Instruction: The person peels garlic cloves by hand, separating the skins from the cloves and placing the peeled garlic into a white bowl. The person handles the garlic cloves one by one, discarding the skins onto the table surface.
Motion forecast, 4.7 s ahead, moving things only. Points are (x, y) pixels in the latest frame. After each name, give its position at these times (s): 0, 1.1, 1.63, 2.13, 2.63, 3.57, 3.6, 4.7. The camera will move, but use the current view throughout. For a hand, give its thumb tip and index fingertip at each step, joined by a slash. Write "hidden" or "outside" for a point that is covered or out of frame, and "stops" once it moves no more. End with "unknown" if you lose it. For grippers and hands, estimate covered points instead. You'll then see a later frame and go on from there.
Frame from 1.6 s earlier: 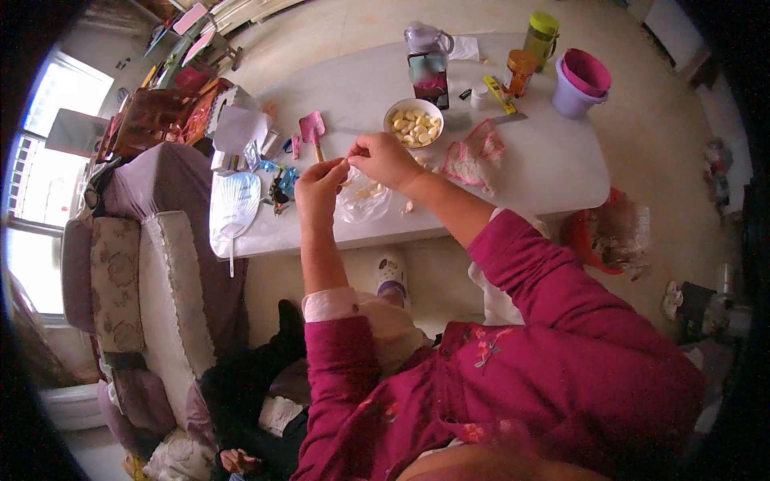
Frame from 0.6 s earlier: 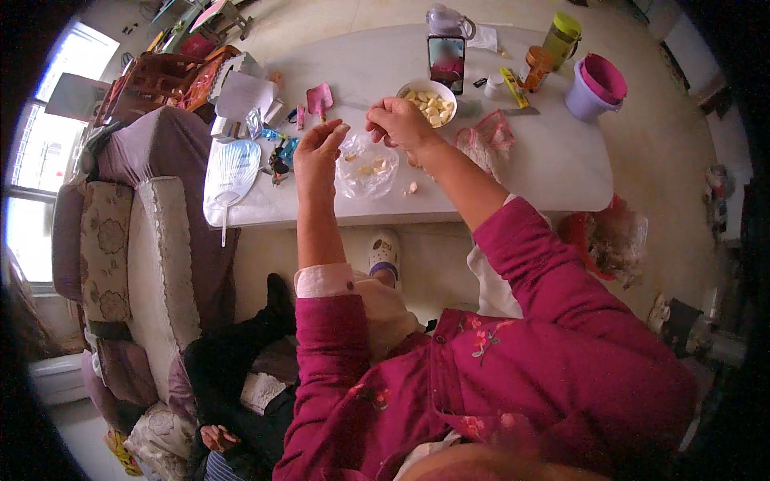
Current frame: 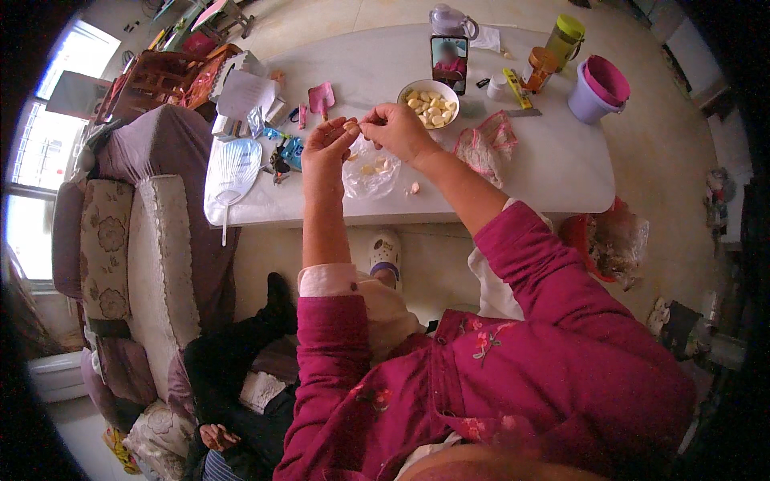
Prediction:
garlic clove: (351, 126) (355, 124) (361, 124) (361, 127) (358, 127) (340, 113) (340, 115) (356, 127)
left hand: (352, 128)/(344, 119) (356, 128)/(353, 121) (360, 132)/(354, 125) (359, 133)/(354, 125) (359, 131)/(341, 116) (338, 122)/(325, 108) (339, 122)/(326, 108) (358, 136)/(343, 112)
right hand: (360, 126)/(362, 129) (362, 127)/(365, 124) (364, 128)/(368, 125) (365, 128)/(370, 125) (362, 127)/(366, 123) (382, 99)/(378, 102) (379, 100)/(375, 103) (363, 131)/(362, 124)

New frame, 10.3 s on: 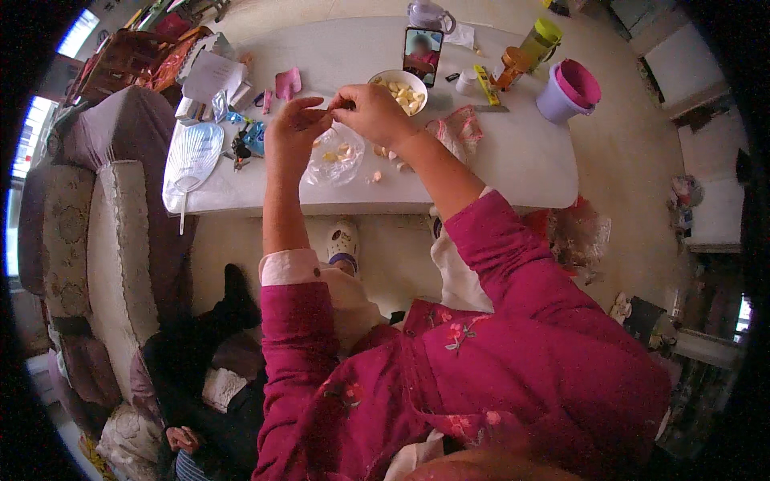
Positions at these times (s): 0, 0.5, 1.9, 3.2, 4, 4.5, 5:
garlic clove: (330, 113) (329, 110) (321, 99) (324, 101) (315, 95) (325, 98) (308, 97)
left hand: (327, 119)/(320, 103) (330, 112)/(322, 99) (317, 105)/(310, 88) (325, 103)/(316, 91) (315, 100)/(306, 86) (330, 101)/(319, 90) (307, 99)/(298, 90)
right hand: (334, 113)/(335, 109) (334, 111)/(337, 105) (343, 88)/(339, 89) (339, 92)/(340, 92) (355, 85)/(351, 83) (330, 94)/(335, 96) (343, 84)/(344, 87)

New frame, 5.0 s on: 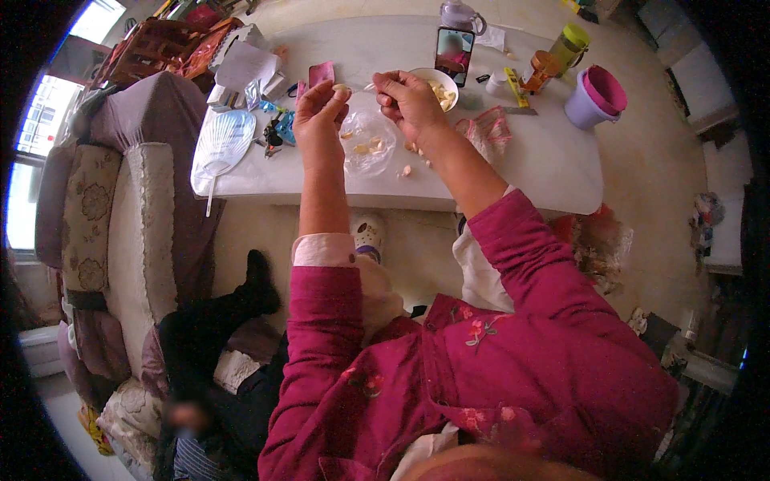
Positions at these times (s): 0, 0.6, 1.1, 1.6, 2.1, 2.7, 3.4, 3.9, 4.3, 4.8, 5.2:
garlic clove: (342, 90) (356, 89) (355, 82) (343, 87) (357, 93) (364, 95) (365, 93) (356, 91) (343, 90) (351, 89) (357, 90)
papery garlic skin: hidden hidden hidden hidden hidden hidden hidden (372, 89) (381, 81) (358, 119) (364, 120)
left hand: (341, 92)/(332, 83) (354, 96)/(350, 83) (351, 91)/(350, 78) (342, 93)/(347, 83) (357, 93)/(355, 89) (364, 99)/(358, 96) (365, 98)/(361, 95) (349, 94)/(355, 86) (336, 93)/(339, 81) (347, 93)/(351, 81) (346, 92)/(355, 84)
right hand: (377, 79)/(378, 82) (363, 88)/(365, 104) (365, 87)/(364, 96) (364, 92)/(368, 99) (367, 92)/(367, 95) (367, 98)/(372, 97) (369, 96)/(375, 94) (379, 81)/(377, 85) (393, 76)/(385, 77) (366, 84)/(362, 95) (365, 95)/(366, 99)

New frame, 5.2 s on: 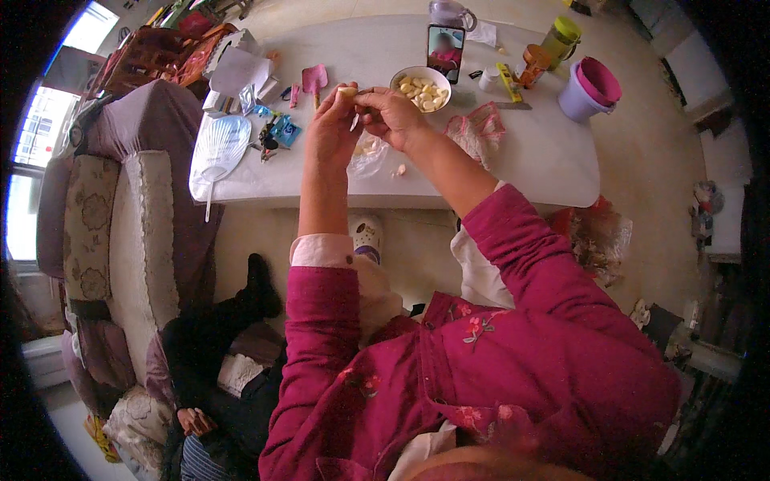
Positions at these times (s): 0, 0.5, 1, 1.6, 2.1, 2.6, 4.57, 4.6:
left hand: (337, 94)/(346, 85) (332, 99)/(337, 87) (332, 112)/(328, 111) (378, 93)/(389, 89) (379, 77)/(412, 82) (372, 102)/(377, 100) (307, 103)/(312, 90) (309, 102)/(313, 89)
right hand: (356, 96)/(358, 100) (364, 95)/(365, 100) (464, 74)/(464, 85) (619, 222)/(612, 225) (613, 240)/(621, 239) (599, 144)/(598, 137) (352, 157)/(347, 155) (354, 156)/(349, 153)

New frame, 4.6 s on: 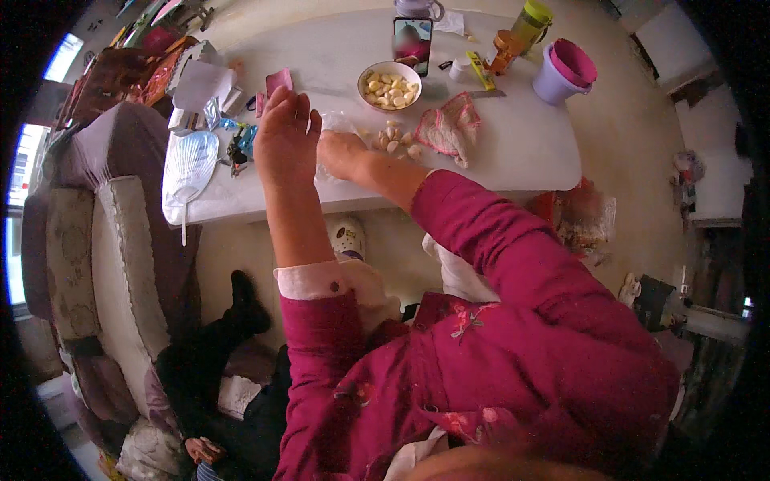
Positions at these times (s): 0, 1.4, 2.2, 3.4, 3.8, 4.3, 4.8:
left hand: (279, 107)/(282, 93) (261, 118)/(255, 105) (262, 119)/(259, 108) (315, 92)/(329, 90) (319, 89)/(331, 86) (330, 89)/(344, 84) (336, 84)/(351, 86)
right hand: (329, 159)/(324, 157) (367, 128)/(367, 128) (347, 144)/(346, 142) (343, 98)/(345, 93) (333, 88)/(342, 103) (342, 83)/(336, 98) (341, 79)/(329, 103)

